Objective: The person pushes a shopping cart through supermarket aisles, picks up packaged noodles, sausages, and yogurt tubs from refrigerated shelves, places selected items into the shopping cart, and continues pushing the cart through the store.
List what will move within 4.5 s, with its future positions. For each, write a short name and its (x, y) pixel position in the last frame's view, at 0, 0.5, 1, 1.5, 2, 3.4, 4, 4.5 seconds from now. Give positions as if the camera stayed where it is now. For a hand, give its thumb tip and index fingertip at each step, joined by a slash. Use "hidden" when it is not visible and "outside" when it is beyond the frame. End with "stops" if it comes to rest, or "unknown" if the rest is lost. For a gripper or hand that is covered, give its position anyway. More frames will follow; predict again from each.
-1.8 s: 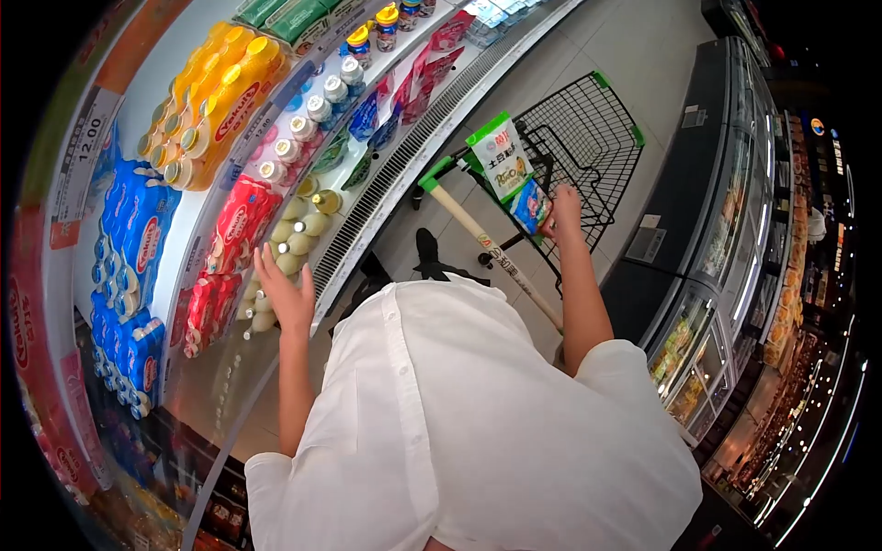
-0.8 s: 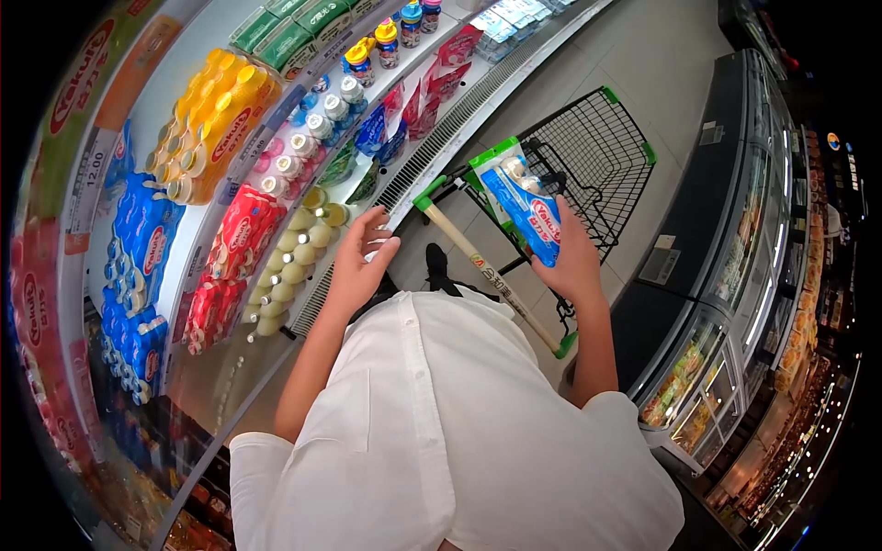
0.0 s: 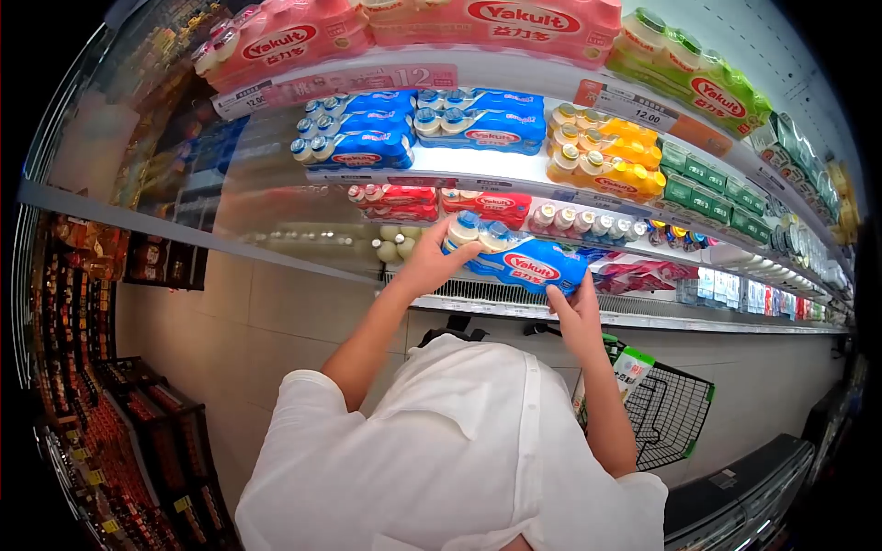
black wire shopping cart with green trim: (650, 410) (650, 410) (650, 410) (650, 410) (654, 430) (700, 434) (736, 418) (752, 413)
blue Yakult multipack: (515, 256) (480, 146) (490, 151) stops
left hand: (475, 240)/(473, 218) (432, 161)/(426, 127) (440, 150)/(435, 118) (560, 371)/(585, 366) (579, 380)/(598, 380) (636, 416)/(651, 409) (680, 413)/(692, 405) (707, 403)/(716, 396)
right hand: (548, 286)/(561, 261) (530, 169)/(545, 142) (569, 203)/(595, 182) (559, 432)/(577, 437) (562, 444)/(567, 450) (628, 465)/(625, 472) (671, 456)/(668, 462) (703, 445)/(700, 450)

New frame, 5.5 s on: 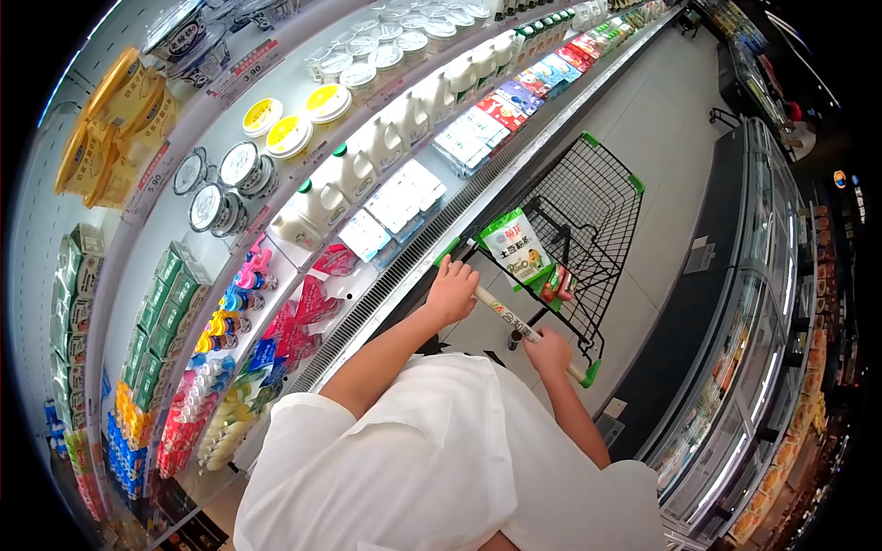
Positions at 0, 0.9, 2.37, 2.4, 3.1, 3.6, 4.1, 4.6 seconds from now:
yellow-lidded yogurt tub: (327, 105) (327, 105) (330, 103) (330, 103) (602, 244) (545, 260) (540, 243) (554, 251)
dark yogurt tub with white lid: (244, 167) (244, 167) (242, 164) (243, 163) (381, 186) (439, 212) (458, 230) (472, 239)
left hand: (471, 300)/(473, 279) (462, 282)/(469, 262) (256, 170)/(213, 140) (257, 170)/(217, 137) (391, 198)/(394, 148) (454, 225)/(450, 181) (476, 243)/(465, 203) (484, 255)/(476, 213)
right hand: (526, 337)/(537, 338) (519, 321)/(532, 320) (292, 159)/(273, 119) (290, 158)/(271, 118) (593, 237)/(615, 233) (549, 247)/(540, 256) (538, 236)/(537, 242) (545, 264)/(560, 245)

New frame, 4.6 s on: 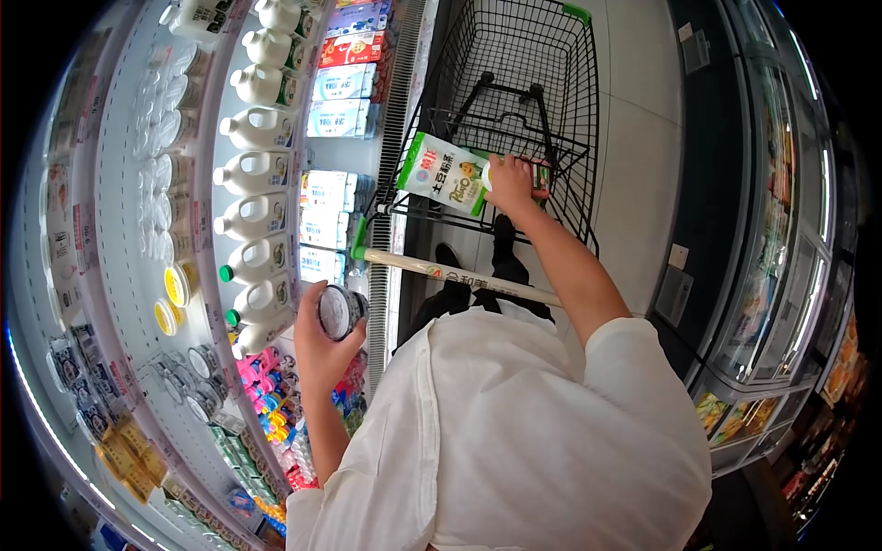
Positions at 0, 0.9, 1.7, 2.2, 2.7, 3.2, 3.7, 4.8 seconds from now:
white and green potato noodle bag: (445, 174) (445, 174) (456, 177) (449, 176) (428, 142) (423, 151) (428, 153) (377, 186)
dark yogurt tub with white lid: (340, 311) (459, 190) (509, 148) stops
left hand: (357, 325)/(324, 287) (471, 211)/(444, 164) (445, 178)/(424, 160) (437, 182)/(408, 172) (402, 149)/(401, 154) (400, 157)/(394, 162) (410, 158)/(381, 161) (435, 222)/(423, 228)
right hand: (491, 194)/(495, 162) (494, 180)/(482, 148) (514, 201)/(523, 165) (480, 213)/(487, 197) (477, 211)/(483, 195) (494, 218)/(499, 202) (499, 216)/(506, 203) (545, 279)/(558, 267)

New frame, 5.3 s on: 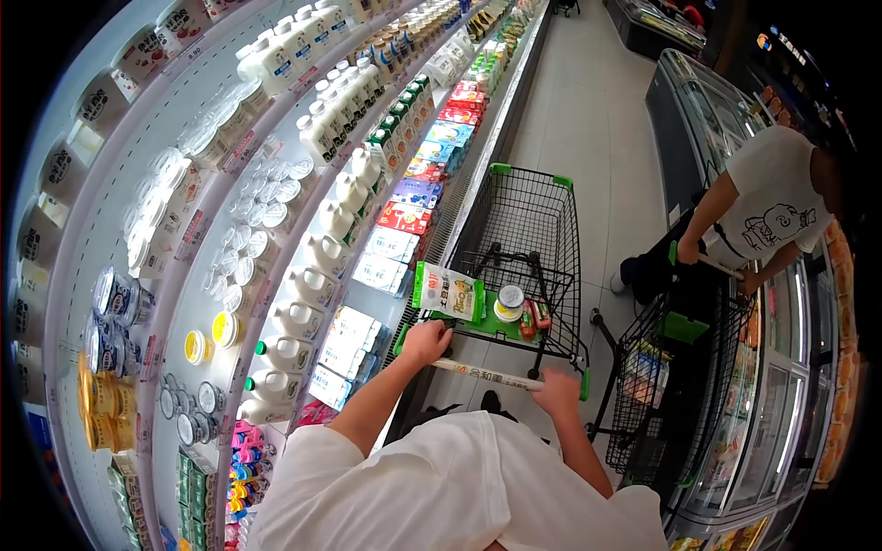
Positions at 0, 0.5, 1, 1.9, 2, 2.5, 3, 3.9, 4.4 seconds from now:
black wire shopping cart with green trim: (513, 264) (522, 232) (533, 189) (564, 120) (566, 112) (576, 86) (587, 67) (607, 45) (612, 37)
left hand: (451, 332)/(440, 336) (460, 290)/(451, 295) (478, 216)/(468, 222) (527, 123)/(519, 128) (532, 116)/(525, 120) (552, 84)/(547, 88) (571, 62)/(566, 65) (596, 40)/(592, 42) (604, 30)/(601, 32)
right hand: (532, 389)/(545, 379) (543, 349)/(555, 341) (550, 278)/(561, 273) (582, 161)/(589, 164) (586, 151)/(593, 156) (599, 112)/(606, 119) (608, 87)/(616, 94) (627, 57)/(632, 63) (631, 46)/(635, 51)

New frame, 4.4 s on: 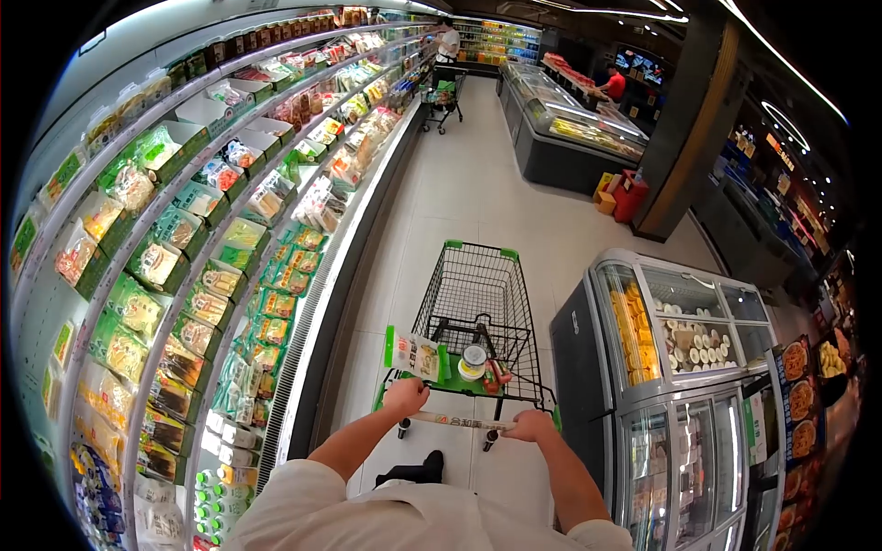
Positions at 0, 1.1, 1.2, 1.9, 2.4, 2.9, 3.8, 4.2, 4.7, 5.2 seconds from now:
black wire shopping cart with green trim: (471, 325) (511, 183) (511, 176) (518, 139) (513, 122) (500, 107) (474, 99) (464, 100) (453, 104) (445, 105)
left hand: (427, 390)/(420, 393) (486, 208)/(480, 213) (488, 199)/(482, 203) (497, 154)/(492, 157) (497, 134)/(493, 137) (492, 118)/(489, 121) (492, 110)/(491, 114) (494, 105)/(495, 110) (487, 104)/(489, 108) (474, 100)/(476, 103)
right hand: (504, 437)/(517, 427) (539, 236)/(544, 239) (536, 225)/(543, 229) (537, 167)/(543, 172) (533, 145)/(537, 149) (523, 124)/(527, 128) (511, 107)/(510, 108) (499, 101)/(496, 102) (478, 97)/(474, 98) (457, 94)/(454, 96)

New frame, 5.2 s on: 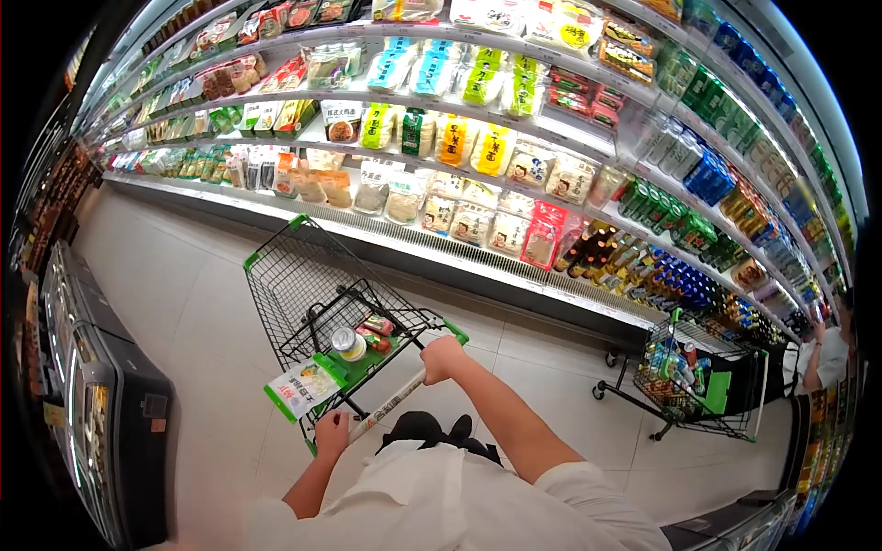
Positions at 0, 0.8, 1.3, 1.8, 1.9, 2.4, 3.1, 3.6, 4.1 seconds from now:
black wire shopping cart with green trim: (329, 309) (320, 279) (341, 258) stops
red ham sausage with green label: (373, 339) (373, 339) (373, 339) (397, 291) (398, 292) (400, 288) (415, 234) (496, 160) (581, 89)
pink ham sausage with green label: (378, 325) (378, 325) (378, 325) (395, 266) (398, 271) (406, 278) (433, 214) (529, 149) (608, 116)
left hand: (346, 413)/(347, 419) (387, 352)/(387, 358) (399, 328)/(400, 335) (415, 268)/(406, 292) (414, 270)/(404, 294) (415, 269)/(405, 292) (424, 229)/(422, 237) (511, 153)/(490, 145) (566, 89)/(570, 75)
right hand: (431, 378)/(436, 367) (443, 292)/(437, 276) (464, 273)/(450, 262) (405, 253)/(401, 249) (404, 260)/(398, 254) (405, 275)/(405, 264) (431, 204)/(432, 214) (539, 123)/(511, 130) (611, 108)/(599, 102)

